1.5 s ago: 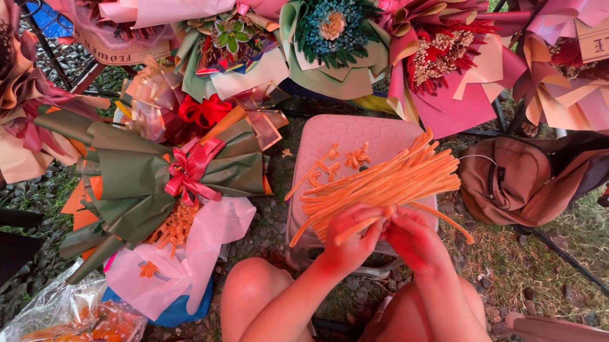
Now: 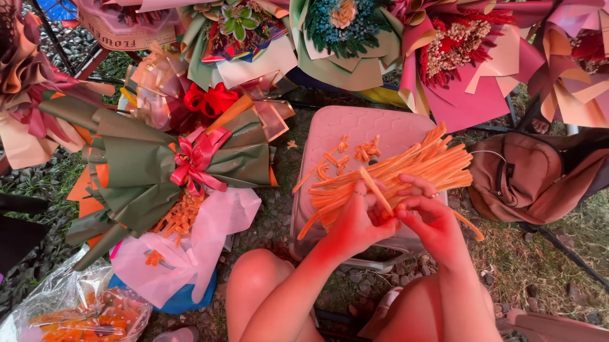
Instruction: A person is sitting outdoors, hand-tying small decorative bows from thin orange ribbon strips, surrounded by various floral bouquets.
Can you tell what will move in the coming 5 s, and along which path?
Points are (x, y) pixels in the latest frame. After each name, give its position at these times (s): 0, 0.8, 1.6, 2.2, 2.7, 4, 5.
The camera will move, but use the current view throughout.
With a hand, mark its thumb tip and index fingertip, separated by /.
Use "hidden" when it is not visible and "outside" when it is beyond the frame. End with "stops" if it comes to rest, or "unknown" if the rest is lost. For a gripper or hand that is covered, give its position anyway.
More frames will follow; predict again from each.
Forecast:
orange pipe cleaner bow: (390, 211) (393, 209) (399, 210) (402, 213) (396, 216) (384, 189) (391, 204)
left hand: (399, 225)/(385, 190) (395, 223)/(384, 199) (403, 224)/(400, 208) (410, 229)/(404, 213) (404, 223)/(398, 220) (392, 191)/(392, 204) (401, 210)/(394, 222)
right hand: (399, 213)/(396, 212) (400, 209)/(398, 213) (401, 210)/(398, 213) (410, 204)/(406, 206) (425, 193)/(428, 189) (392, 197)/(393, 186) (402, 204)/(401, 195)

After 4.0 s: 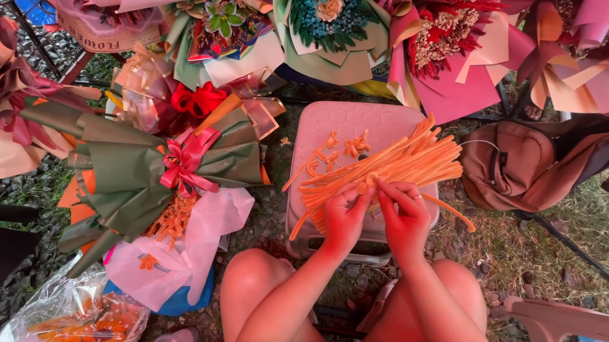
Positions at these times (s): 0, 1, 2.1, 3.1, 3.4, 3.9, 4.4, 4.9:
orange pipe cleaner bow: (371, 184) (378, 199) (379, 205) (383, 199) (377, 205) (375, 210) (379, 196) (381, 191)
left hand: (378, 186)/(379, 199) (389, 205)/(381, 217) (379, 209)/(377, 217) (386, 204)/(379, 194) (379, 209)/(377, 219) (382, 222)/(377, 221) (387, 199)/(381, 211) (384, 194)/(378, 197)
right hand: (380, 191)/(381, 181) (390, 198)/(388, 189) (386, 204)/(387, 208) (392, 199)/(389, 202) (385, 204)/(389, 205) (384, 208)/(385, 210) (394, 200)/(395, 201) (388, 202)/(390, 203)

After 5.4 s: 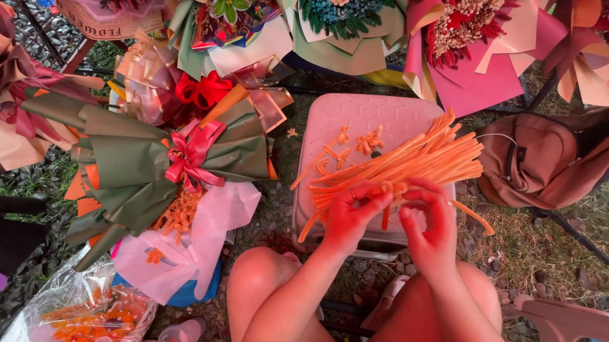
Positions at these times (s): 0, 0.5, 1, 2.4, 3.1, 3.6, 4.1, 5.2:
orange pipe cleaner bow: (393, 192) (385, 221) (391, 214) (399, 222) (405, 230) (405, 234) (399, 225) (400, 223)
left hand: (394, 192)/(389, 194) (387, 214)/(387, 204) (391, 217)/(391, 209) (395, 227)/(402, 215) (406, 234)/(411, 219) (401, 231)/(411, 232) (396, 223)/(402, 216) (396, 224)/(407, 222)
right hand: (401, 207)/(406, 196) (397, 221)/(394, 218) (412, 211)/(407, 206) (413, 228)/(412, 219) (424, 224)/(420, 224) (418, 224)/(412, 224) (409, 226)/(411, 219) (413, 226)/(411, 229)

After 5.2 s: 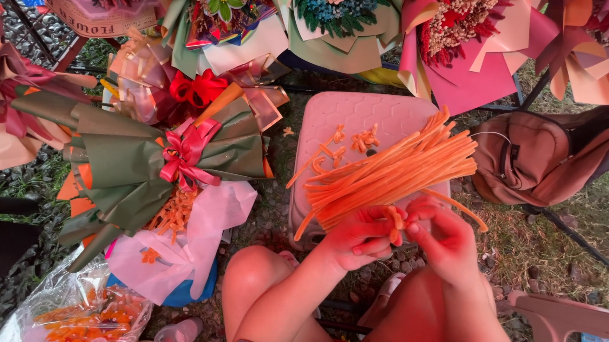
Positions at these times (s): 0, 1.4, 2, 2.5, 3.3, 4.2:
orange pipe cleaner bow: (396, 222) (385, 203) (391, 198) (389, 202) (386, 197) (385, 203)
left hand: (392, 223)/(403, 221) (390, 207)/(390, 183) (395, 199)/(393, 184) (396, 210)/(394, 196) (386, 210)/(386, 191) (375, 199)/(377, 193)
right hand: (409, 225)/(407, 228) (408, 207)/(405, 196) (401, 204)/(400, 197) (398, 206)/(400, 202) (393, 205)/(395, 204) (415, 204)/(412, 197)

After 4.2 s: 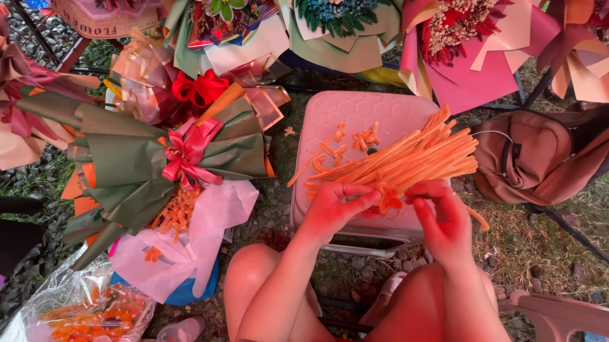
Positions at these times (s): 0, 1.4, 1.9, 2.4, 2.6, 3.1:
orange pipe cleaner bow: (386, 199) (342, 116) stops
left hand: (375, 195)/(378, 189) (364, 143)/(358, 138) (375, 174)/(370, 175) (376, 170)/(368, 174) (380, 171)/(373, 171) (395, 168)/(392, 168)
right hand: (416, 199)/(412, 192) (423, 181)/(421, 176) (433, 181)/(429, 177) (428, 181)/(425, 180) (426, 181)/(423, 181) (427, 182)/(440, 160)

